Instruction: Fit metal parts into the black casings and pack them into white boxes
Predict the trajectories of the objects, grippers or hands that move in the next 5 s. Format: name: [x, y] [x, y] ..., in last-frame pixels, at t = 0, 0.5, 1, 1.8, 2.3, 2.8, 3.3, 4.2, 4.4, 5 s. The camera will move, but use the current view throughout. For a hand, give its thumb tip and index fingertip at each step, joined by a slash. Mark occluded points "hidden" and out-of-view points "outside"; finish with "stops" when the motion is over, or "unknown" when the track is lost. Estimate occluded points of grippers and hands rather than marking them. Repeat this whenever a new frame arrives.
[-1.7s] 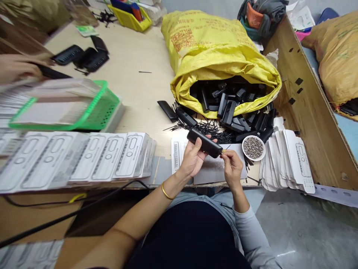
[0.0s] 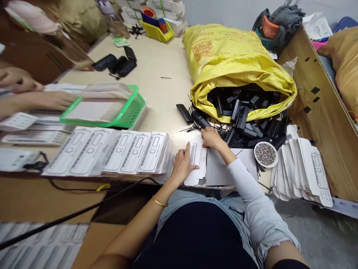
black plastic casing: [230, 137] [230, 137] [230, 137] [230, 137] [229, 140] [240, 144] [222, 146] hidden hidden hidden
white cardboard box: [195, 158] [201, 168] [218, 171] [224, 164] [206, 145] [212, 157] [218, 150] [221, 149] [224, 151] [120, 132]
left hand: [197, 165]/[189, 143] [204, 151]/[215, 154] [222, 153]/[215, 141] [222, 163]/[220, 142] [208, 154]/[204, 136] [217, 165]/[219, 148] [222, 157]/[219, 136] [232, 159]/[222, 136] [234, 163]/[225, 141] [140, 136]/[116, 117]
right hand: [204, 145]/[202, 137] [215, 141]/[217, 142] [226, 146]/[226, 144] [234, 151]/[232, 148] [231, 141]/[228, 130] [232, 153]/[226, 142] [239, 153]/[238, 154] [226, 153]/[224, 150] [230, 156]/[227, 151] [248, 150]/[245, 148]

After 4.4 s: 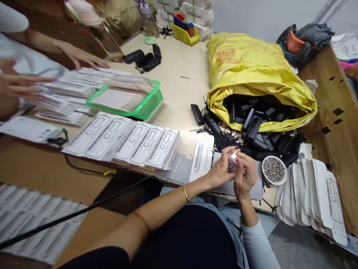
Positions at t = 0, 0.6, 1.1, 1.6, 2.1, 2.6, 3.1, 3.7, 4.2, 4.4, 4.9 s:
white cardboard box: [233, 160] [138, 123] [134, 135] stops
black plastic casing: [212, 124] [212, 124] [213, 123] [230, 146] [212, 141] [213, 144] [229, 154] [229, 155] [239, 154] [239, 158] [243, 161]
left hand: [240, 174]/[235, 150] [155, 131]/[137, 110] [217, 126]/[221, 126] [230, 139]/[228, 134] [206, 136]/[210, 135] [206, 137]/[211, 135] [221, 146]/[227, 145] [221, 146]/[223, 144] [239, 149]/[238, 143] [240, 155]/[237, 144] [203, 166]/[198, 145]
right hand: [238, 167]/[235, 161] [257, 164]/[253, 160] [271, 172]/[270, 172] [257, 165]/[257, 165] [249, 166]/[249, 165] [244, 166]/[244, 164] [245, 167]/[243, 168] [242, 172]/[245, 167] [263, 172]/[261, 170] [258, 169]/[255, 167] [208, 149]/[209, 142]

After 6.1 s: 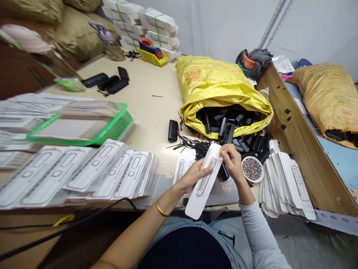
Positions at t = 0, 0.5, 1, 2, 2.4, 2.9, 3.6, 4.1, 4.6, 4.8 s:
black plastic casing: [225, 170] hidden hidden [241, 160] [196, 163] hidden hidden hidden hidden hidden
white cardboard box: [204, 181] [209, 188] [208, 193] [207, 163] [195, 164] [204, 162] [210, 168] [215, 169] [212, 168] [146, 154]
left hand: [215, 168]/[216, 161] [216, 164]/[208, 153] [217, 166]/[204, 149] [210, 170]/[206, 155] [203, 172]/[197, 157] [204, 170]/[204, 151] [220, 178]/[209, 154] [221, 177]/[217, 155] [216, 173]/[210, 155] [161, 155]/[149, 143]
right hand: [222, 152]/[221, 158] [219, 159]/[221, 154] [221, 164]/[218, 162] [253, 166]/[251, 159] [217, 159]/[216, 154] [230, 158]/[226, 156] [213, 174]/[211, 171] [220, 162]/[220, 159] [220, 174]/[218, 162] [241, 169]/[235, 167]

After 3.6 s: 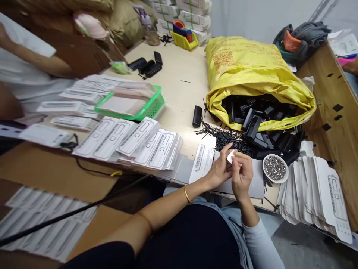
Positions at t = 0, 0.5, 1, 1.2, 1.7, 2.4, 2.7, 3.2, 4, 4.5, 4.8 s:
white cardboard box: [230, 158] [235, 159] [232, 158] [174, 133] [149, 142] stops
black plastic casing: [197, 116] [197, 116] [197, 116] [197, 116] [198, 114] [229, 153] [228, 154] [227, 155] [236, 137] stops
white cardboard box: [202, 158] [202, 158] [202, 158] [202, 158] [202, 158] [202, 158] [202, 158] [202, 158] [206, 156] [214, 156] [220, 167]
left hand: [239, 169]/[231, 144] [240, 169]/[239, 146] [236, 163]/[231, 144] [186, 137]/[177, 124] [200, 120]/[191, 118] [220, 141]/[224, 144] [217, 142]/[225, 144] [219, 142]/[225, 145] [215, 157]/[208, 138] [215, 163]/[221, 150] [231, 166]/[233, 162]
right hand: [233, 163]/[231, 160] [242, 153]/[242, 151] [240, 165]/[240, 153] [263, 165]/[256, 161] [268, 171]/[266, 171] [246, 164]/[246, 163] [245, 165]/[243, 163] [242, 168]/[240, 166] [226, 153]/[224, 152] [222, 152]/[225, 141] [227, 156]/[229, 152]

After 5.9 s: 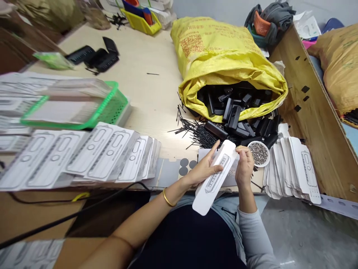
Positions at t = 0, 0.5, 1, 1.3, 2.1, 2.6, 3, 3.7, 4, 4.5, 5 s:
white cardboard box: [89, 148] [89, 148] [89, 148] [89, 148] [89, 148] [89, 148] [89, 148] [89, 148] [89, 148] [89, 148] [72, 160]
white cardboard box: [111, 152] [111, 152] [111, 152] [111, 152] [111, 152] [111, 152] [111, 152] [111, 152] [111, 152] [111, 152] [99, 159]
black plastic casing: [216, 130] [216, 130] [216, 130] [216, 130] [223, 147] [213, 139] [220, 148] hidden hidden hidden hidden
white cardboard box: [215, 176] [212, 180] [211, 176] [212, 170] [204, 152] [209, 146] [220, 148] [224, 153] [218, 156] [132, 158] [130, 156]
left hand: [227, 167]/[223, 146] [225, 158]/[213, 143] [219, 151]/[206, 136] [214, 164]/[213, 152] [199, 160]/[205, 142] [209, 157]/[207, 134] [219, 158]/[218, 135] [230, 160]/[222, 137] [227, 165]/[220, 146] [148, 142]/[128, 126] [148, 141]/[131, 122]
right hand: [240, 152]/[234, 155] [229, 153]/[230, 150] [224, 155]/[224, 148] [221, 141]/[217, 139] [230, 144]/[225, 139] [247, 133]/[242, 129] [231, 148]/[226, 149] [231, 152]/[227, 147] [222, 164]/[220, 159] [242, 154]/[238, 149] [234, 156]/[233, 155]

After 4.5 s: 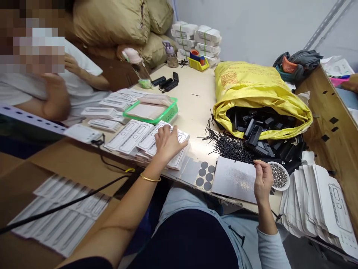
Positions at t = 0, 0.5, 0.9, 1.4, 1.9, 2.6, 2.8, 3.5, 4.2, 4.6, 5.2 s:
white cardboard box: [151, 137] [146, 138] [164, 134] stops
white cardboard box: [157, 147] [155, 143] [164, 140] stops
black plastic casing: hidden hidden hidden [247, 129] [233, 156] [233, 154] [233, 155] [234, 156] [245, 173] [241, 149] [235, 140]
left hand: [186, 139]/[177, 125] [185, 138]/[179, 123] [240, 144]/[237, 139] [246, 134]/[243, 128] [232, 150]/[234, 149] [231, 150]/[234, 149] [231, 150]/[235, 149] [234, 151]/[234, 149] [243, 172]/[241, 161] [244, 148]/[241, 143] [242, 156]/[244, 141]
right hand: [259, 166]/[256, 162] [251, 169]/[249, 168] [269, 177]/[268, 177] [274, 174]/[271, 174] [254, 169]/[254, 169] [253, 169]/[255, 170] [251, 168]/[252, 169] [247, 169]/[246, 171] [266, 180]/[267, 176] [275, 181]/[273, 177] [315, 199]/[325, 182]

